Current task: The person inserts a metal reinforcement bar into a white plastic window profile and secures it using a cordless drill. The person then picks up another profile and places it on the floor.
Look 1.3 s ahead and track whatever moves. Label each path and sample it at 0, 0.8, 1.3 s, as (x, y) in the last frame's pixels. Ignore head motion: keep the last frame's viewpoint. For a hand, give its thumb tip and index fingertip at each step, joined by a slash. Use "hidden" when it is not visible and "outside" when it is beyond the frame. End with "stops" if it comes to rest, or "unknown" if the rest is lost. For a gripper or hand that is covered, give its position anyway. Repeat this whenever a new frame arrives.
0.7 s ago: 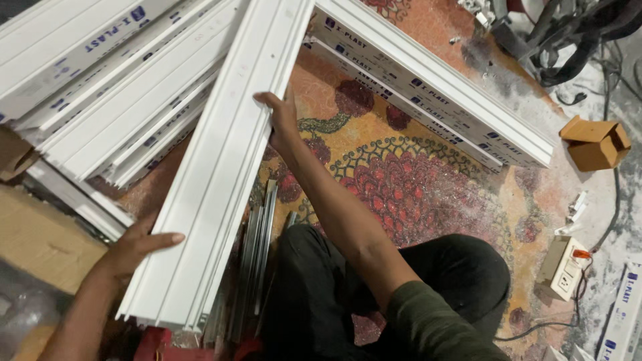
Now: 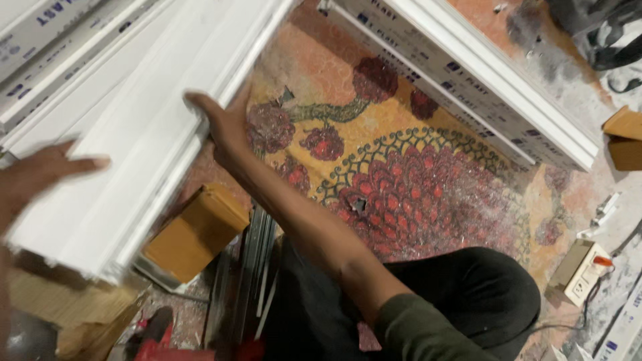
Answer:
white plastic window profile: (169, 108) (113, 69) (100, 72)
left hand: (114, 159)/(93, 131) (102, 145)/(55, 86) (95, 138)/(60, 111)
right hand: (186, 96)/(252, 74) (167, 37)/(206, 24) (250, 157)/(257, 136)

